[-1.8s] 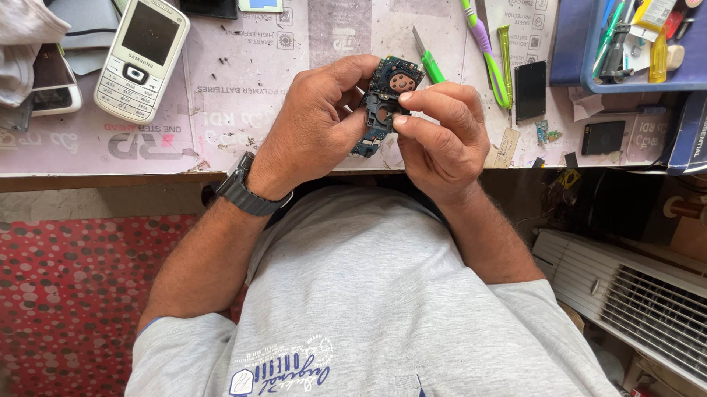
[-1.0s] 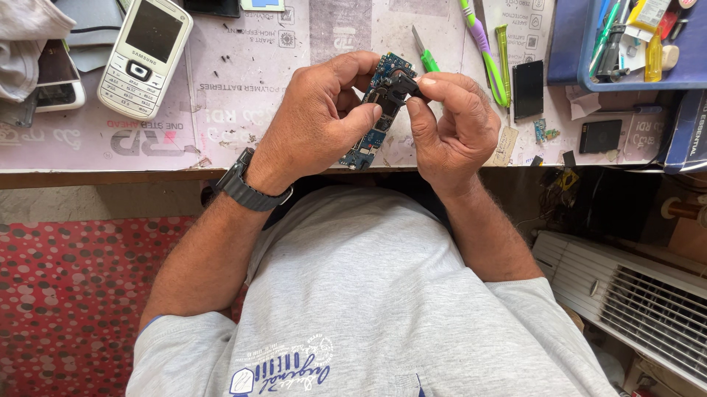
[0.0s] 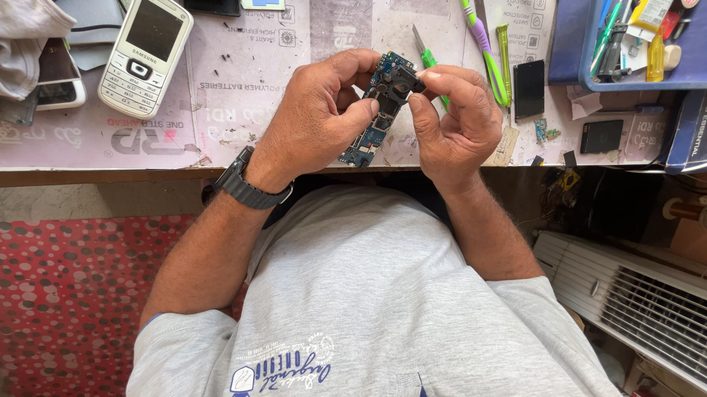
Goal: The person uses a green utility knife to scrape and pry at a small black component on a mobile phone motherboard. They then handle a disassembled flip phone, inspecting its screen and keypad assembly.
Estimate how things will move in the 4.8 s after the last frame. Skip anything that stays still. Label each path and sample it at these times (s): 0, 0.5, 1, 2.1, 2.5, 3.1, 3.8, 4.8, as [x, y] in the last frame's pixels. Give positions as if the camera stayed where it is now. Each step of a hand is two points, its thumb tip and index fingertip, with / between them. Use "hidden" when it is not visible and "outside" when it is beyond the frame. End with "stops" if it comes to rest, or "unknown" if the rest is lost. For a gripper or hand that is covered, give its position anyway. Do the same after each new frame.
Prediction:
phone motherboard with screen and keypad: [378, 110] [377, 106] [379, 97] [383, 86] [388, 86] [373, 104] [374, 108] [379, 107]
left hand: [370, 104]/[388, 64] [362, 102]/[380, 55] [364, 97]/[382, 50] [382, 100]/[380, 34] [371, 101]/[381, 46] [361, 101]/[368, 67] [362, 105]/[372, 72] [369, 107]/[376, 71]
right hand: [410, 99]/[431, 78] [385, 141]/[413, 105] [384, 133]/[391, 123] [393, 109]/[434, 55] [401, 103]/[437, 54] [391, 114]/[409, 66] [391, 121]/[409, 73] [392, 117]/[410, 73]

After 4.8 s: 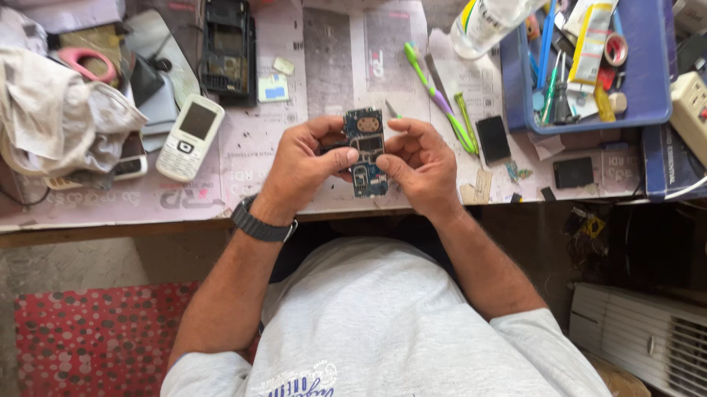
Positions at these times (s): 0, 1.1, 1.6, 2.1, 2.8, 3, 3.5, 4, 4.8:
left hand: [357, 151]/[361, 124] [354, 156]/[363, 133] [355, 150]/[362, 126] [357, 156]/[362, 130] [361, 166]/[366, 145] [363, 165]/[367, 143] [361, 155]/[367, 129] [358, 147]/[364, 120] [342, 132]/[360, 125]
right hand: [380, 160]/[391, 123] [391, 177]/[404, 153] [369, 139]/[382, 114] [368, 147]/[382, 123] [375, 166]/[393, 147] [375, 160]/[389, 146] [381, 159]/[405, 127] [389, 141]/[411, 96] [374, 135]/[381, 104]

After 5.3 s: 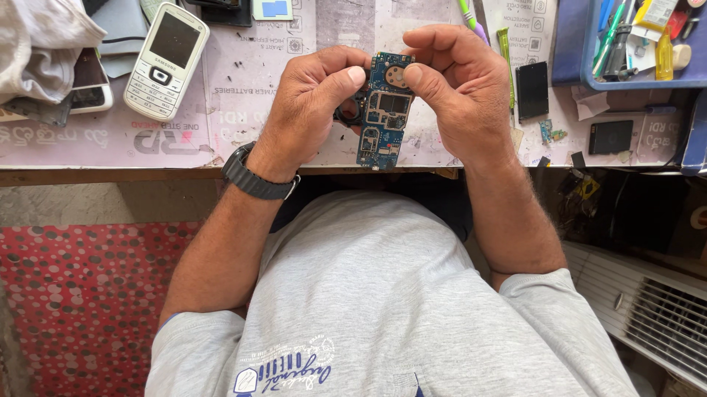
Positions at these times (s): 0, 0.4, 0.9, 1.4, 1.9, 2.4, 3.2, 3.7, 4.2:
phone motherboard with screen and keypad: [386, 111] [385, 114] [384, 113] [379, 106] [378, 103] [377, 103] [412, 83] [393, 69] [377, 71]
left hand: [358, 72]/[378, 72] [351, 68]/[377, 74] [368, 88]/[378, 77] [366, 85]/[374, 67] [367, 83]/[372, 62] [365, 79]/[372, 58] [369, 91]/[362, 59] [388, 103]/[384, 77] [369, 84]/[375, 68]
right hand: [409, 74]/[412, 41] [412, 74]/[413, 41] [408, 69]/[409, 39] [405, 92]/[409, 51] [412, 69]/[403, 46] [387, 110]/[385, 75] [423, 88]/[424, 50] [401, 78]/[405, 48] [380, 93]/[388, 68]

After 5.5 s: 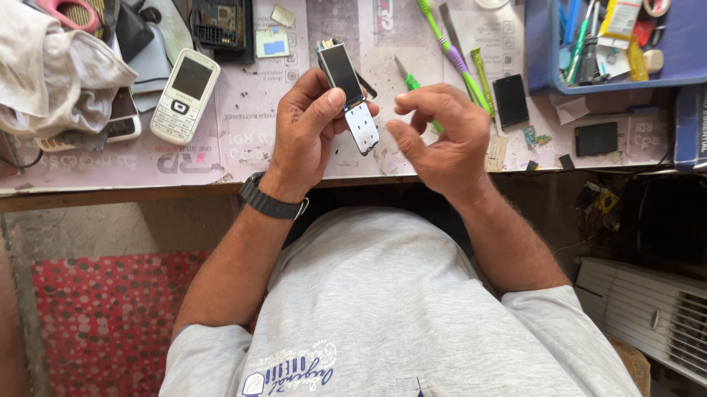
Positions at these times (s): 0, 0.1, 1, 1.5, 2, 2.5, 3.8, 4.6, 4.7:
phone motherboard with screen and keypad: [349, 97] [350, 99] [329, 97] [321, 99] [321, 101] [331, 100] stops
green utility knife: [418, 90] [418, 90] [418, 90] [426, 87] [449, 68] [427, 59] [437, 50] [438, 42] [435, 47]
left hand: [337, 93]/[348, 88] [337, 94]/[349, 87] [295, 86]/[335, 87] [287, 86]/[326, 85] [287, 89]/[328, 84] [299, 87]/[336, 85] [306, 89]/[341, 89] stops
right hand: [387, 124]/[401, 100] [391, 121]/[405, 100] [437, 99]/[449, 93] [427, 99]/[430, 83] [459, 51]/[440, 39] [437, 64]/[423, 60] [447, 72]/[439, 45] [449, 69]/[452, 31] [445, 67]/[445, 37]

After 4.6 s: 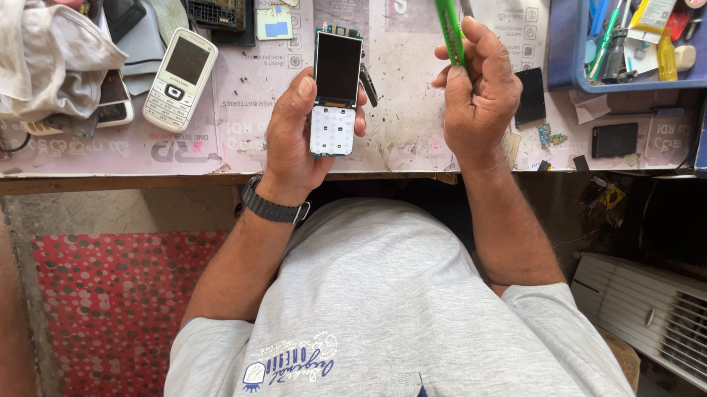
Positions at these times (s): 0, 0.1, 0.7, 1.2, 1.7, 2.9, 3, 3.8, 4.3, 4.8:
phone motherboard with screen and keypad: [336, 95] [335, 94] [336, 94] [354, 99] [361, 102] [318, 84] [300, 81] [346, 103] [346, 107] [344, 110]
green utility knife: [451, 33] [447, 39] [426, 45] [428, 56] stops
left hand: [302, 84]/[342, 84] [301, 84]/[341, 88] [300, 84]/[347, 84] [325, 96]/[360, 87] [340, 106]/[365, 89] [281, 80]/[323, 77] [266, 83]/[310, 79] [315, 99]/[349, 94] [320, 105]/[351, 91] [318, 110]/[347, 98]
right hand: [461, 62]/[467, 21] [457, 61]/[459, 28] [440, 68]/[429, 46] [398, 101]/[426, 52] [361, 130]/[392, 52] [427, 90]/[453, 71] [433, 88]/[458, 71] [445, 91]/[463, 84] [443, 92]/[459, 90] [427, 103]/[440, 97]

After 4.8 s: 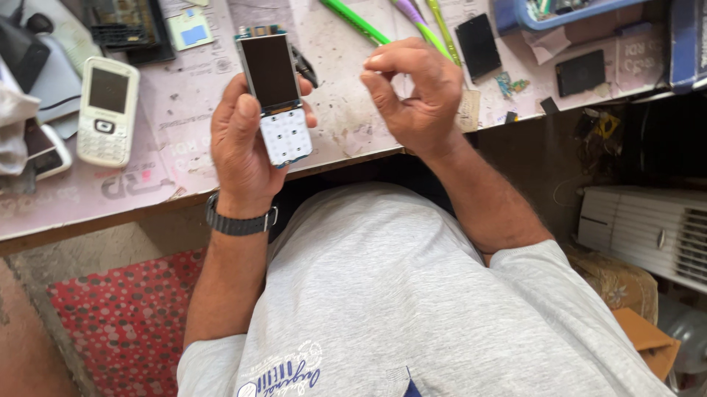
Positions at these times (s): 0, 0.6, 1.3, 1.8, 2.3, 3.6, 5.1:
phone motherboard with screen and keypad: [274, 98] [271, 98] [272, 100] [272, 100] [275, 100] hidden [286, 107]
right hand: [363, 72]/[374, 63] [354, 79]/[369, 72] [353, 84]/[367, 76] [353, 85]/[367, 77] [354, 85]/[368, 77] [359, 88]/[372, 80] [358, 93]/[371, 89]

